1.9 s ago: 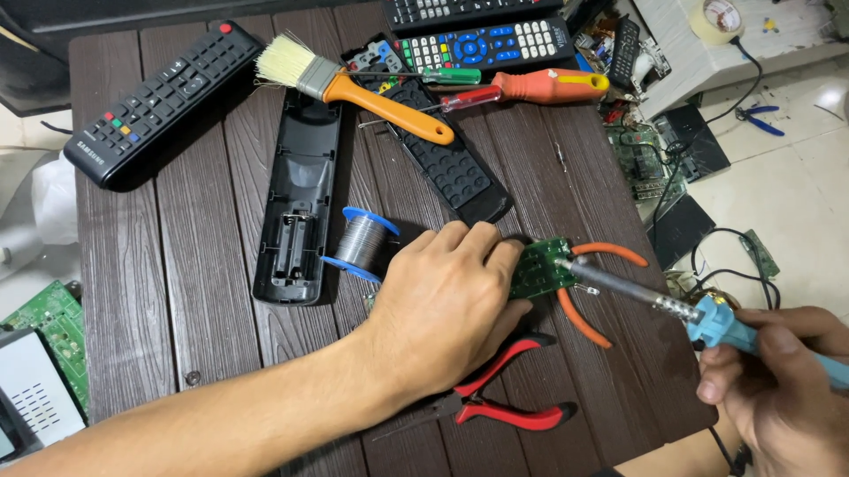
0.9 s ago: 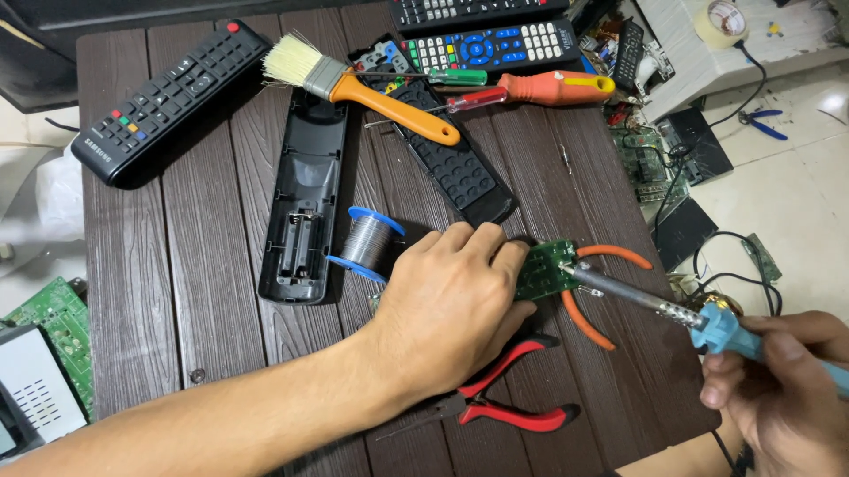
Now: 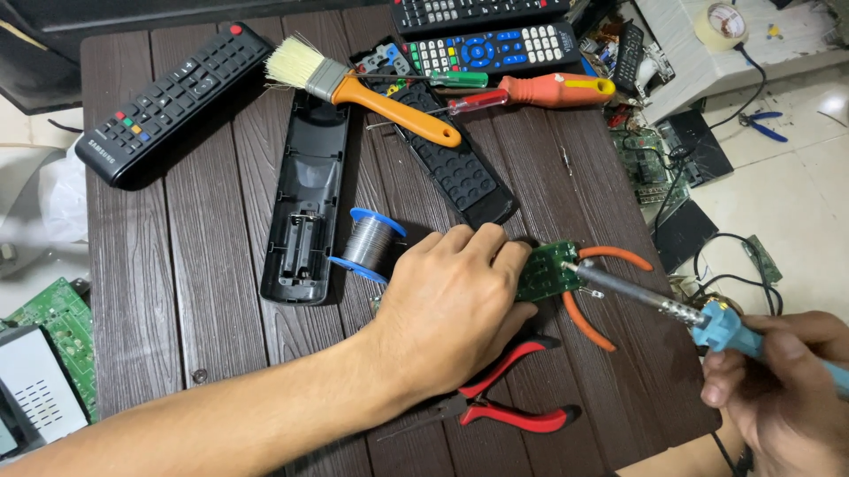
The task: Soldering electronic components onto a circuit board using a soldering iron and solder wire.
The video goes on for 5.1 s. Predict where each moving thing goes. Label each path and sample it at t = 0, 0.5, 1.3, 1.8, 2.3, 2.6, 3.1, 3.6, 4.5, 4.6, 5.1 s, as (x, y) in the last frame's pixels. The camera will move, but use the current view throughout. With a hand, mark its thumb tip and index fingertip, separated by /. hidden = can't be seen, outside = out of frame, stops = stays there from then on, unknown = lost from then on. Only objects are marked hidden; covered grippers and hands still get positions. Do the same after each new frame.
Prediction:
soldering iron with light blue handle: (716, 326) (713, 329) (710, 331) (712, 332) (768, 283) (755, 280) (713, 257) (669, 280) (678, 274) stops
long green and brown remote circuit board: (531, 277) (531, 277) (530, 277) (532, 278) (538, 281) (544, 286) (539, 289) (536, 293) (524, 281) (520, 278) (594, 274)
small clear LED with two metal legs: (594, 293) (594, 293) (594, 293) (594, 293) (594, 293) (594, 293) (594, 293) (594, 293) (594, 293) (594, 293) (623, 295)
left hand: (532, 313)/(511, 263) (532, 314)/(510, 262) (531, 314)/(513, 259) (532, 314)/(514, 258) (538, 310)/(527, 255) (559, 309)/(542, 243) (558, 309)/(538, 241) (555, 315)/(533, 254) (535, 307)/(503, 261) (531, 305)/(496, 261) (613, 337)/(585, 319)
right hand: (770, 339)/(748, 333) (766, 344)/(748, 337) (770, 347)/(745, 336) (770, 348)/(751, 335) (772, 352)/(802, 311) (763, 368)/(789, 294) (719, 313)/(750, 300) (679, 333)/(709, 302) (611, 307)/(616, 287) (605, 305)/(611, 285) (642, 305)/(656, 292)

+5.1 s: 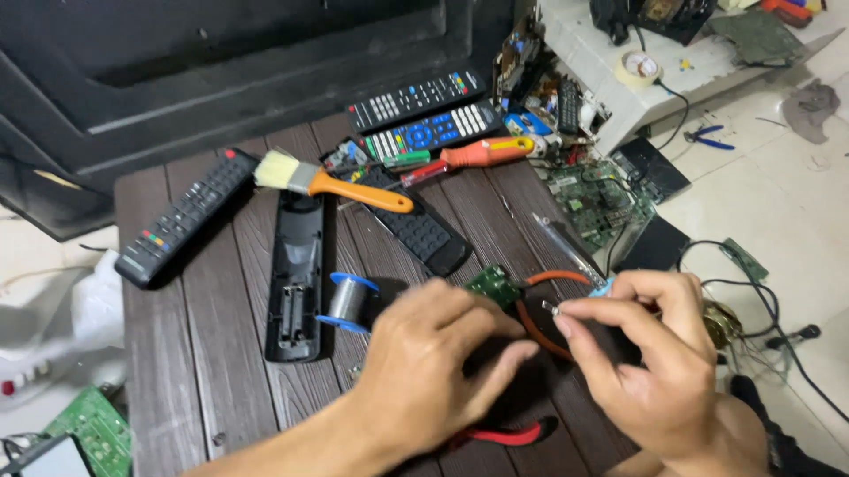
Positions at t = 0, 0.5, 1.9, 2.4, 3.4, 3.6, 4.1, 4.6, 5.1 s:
soldering iron with light blue handle: (601, 286) (601, 286) (613, 291) stops
long green and brown remote circuit board: (483, 291) (480, 339) stops
small clear LED with two metal legs: (550, 309) (529, 319) (510, 225) stops
left hand: (532, 341)/(509, 331) (523, 344)/(525, 328) (500, 226)/(474, 225) (503, 228)/(480, 224) (505, 227)/(481, 225) (505, 225)/(479, 222) (511, 228)/(482, 223) (506, 225)/(479, 222) (506, 227)/(487, 223)
right hand: (564, 314)/(570, 301) (538, 336)/(540, 326) (630, 314)/(641, 291) (626, 313)/(635, 294) stops

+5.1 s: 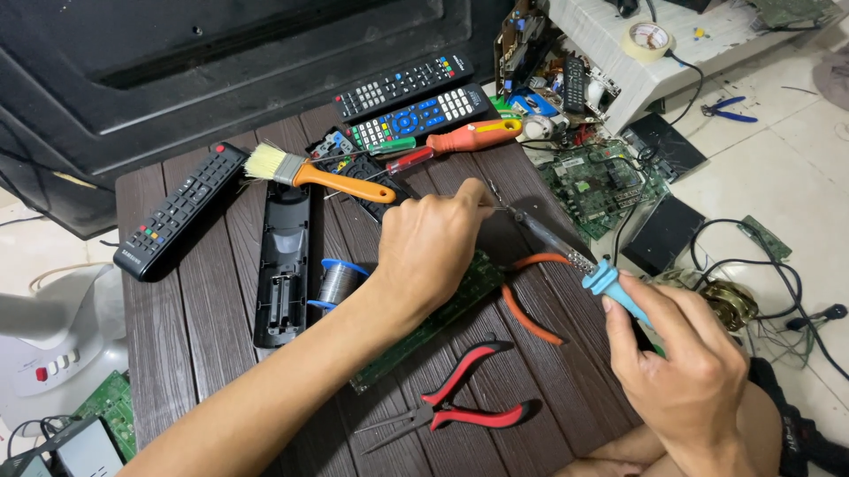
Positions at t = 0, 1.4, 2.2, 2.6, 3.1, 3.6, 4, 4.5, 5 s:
small clear LED with two metal legs: (499, 207) (505, 209) (509, 209) (516, 211) stops
left hand: (491, 211)/(472, 207) (500, 213)/(478, 207) (500, 214)/(482, 208) (503, 216)/(487, 212) (506, 216)/(490, 213) (507, 214)/(492, 212) (505, 215)/(487, 213) (505, 217)/(493, 211) (503, 224)/(493, 223)

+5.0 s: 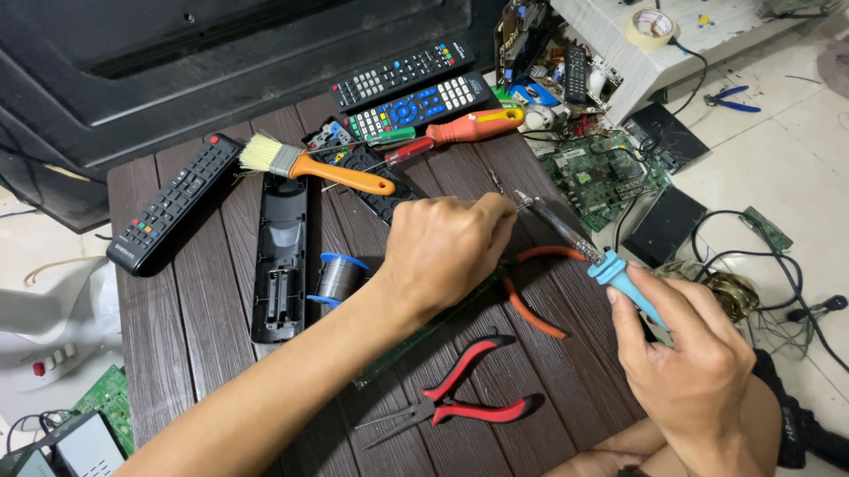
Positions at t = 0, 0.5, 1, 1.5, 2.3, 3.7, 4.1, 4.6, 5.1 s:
left hand: (505, 217)/(495, 216) (490, 215)/(477, 234) (495, 216)/(480, 234) (494, 214)/(479, 234) (506, 215)/(489, 216) (508, 218)/(489, 222) (509, 217)/(487, 221) (510, 218)/(489, 220) (506, 214)/(489, 211)

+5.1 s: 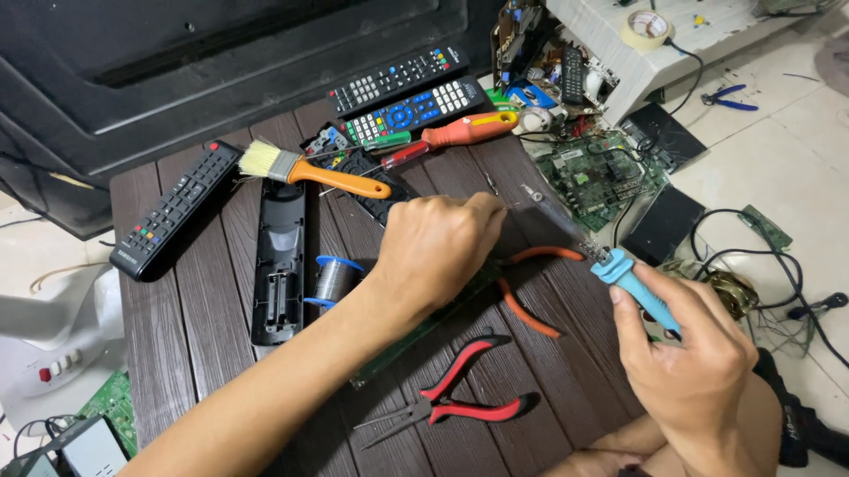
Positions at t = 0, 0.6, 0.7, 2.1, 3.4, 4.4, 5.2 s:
soldering iron with light blue handle: (612, 266) (600, 280) (601, 280) (601, 250) (553, 208) stops
long green and brown remote circuit board: (430, 321) (430, 321) (430, 321) (430, 321) (430, 321) (463, 278) (456, 220)
small clear LED with two metal legs: (512, 205) (493, 213) (494, 214) (491, 217) (540, 262) (486, 247) (494, 195)
left hand: (499, 217)/(483, 214) (483, 220)/(457, 232) (484, 221)/(458, 232) (474, 228)/(468, 224) (528, 274)/(534, 271) (469, 306)/(446, 257) (497, 253)/(496, 202)
right hand: (626, 286)/(641, 268) (618, 292)/(624, 282) (618, 292)/(623, 282) (613, 277)/(626, 247) (556, 285)/(549, 264) (502, 250)/(499, 241) (518, 191)/(513, 194)

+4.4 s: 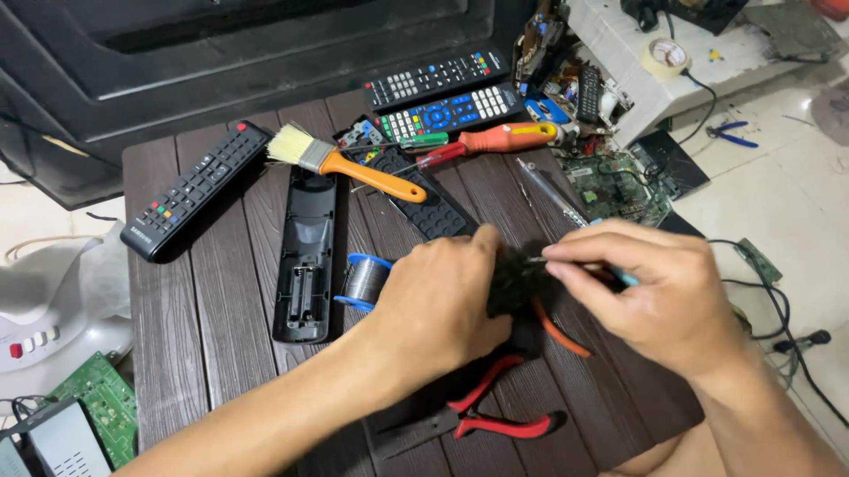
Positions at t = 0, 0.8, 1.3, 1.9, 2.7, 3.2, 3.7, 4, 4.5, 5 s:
long green and brown remote circuit board: (504, 289) (521, 231) (518, 238) (502, 263) (491, 272) (494, 281) (486, 282) (483, 284) (534, 212) (538, 211)
small clear LED with two metal legs: (536, 260) (558, 209) (563, 213) (571, 206) (582, 227) (568, 224) (562, 219) (556, 219) stops
left hand: (501, 317)/(481, 265) (550, 267)/(551, 215) (551, 263)/(548, 218) (549, 249)/(554, 227) (525, 222)/(582, 208) (531, 225)/(568, 309) (528, 227)/(563, 296) (531, 226)/(555, 294) (532, 219)/(547, 300) (534, 224)/(553, 256)
right hand: (552, 264)/(551, 255) (585, 207)/(580, 209) (581, 215)/(578, 217) (591, 208)/(588, 211) (608, 234)/(609, 224) (592, 235)/(595, 221) (588, 228)/(586, 215) (582, 231)/(577, 214) (571, 227)/(570, 214) (571, 226)/(568, 213)

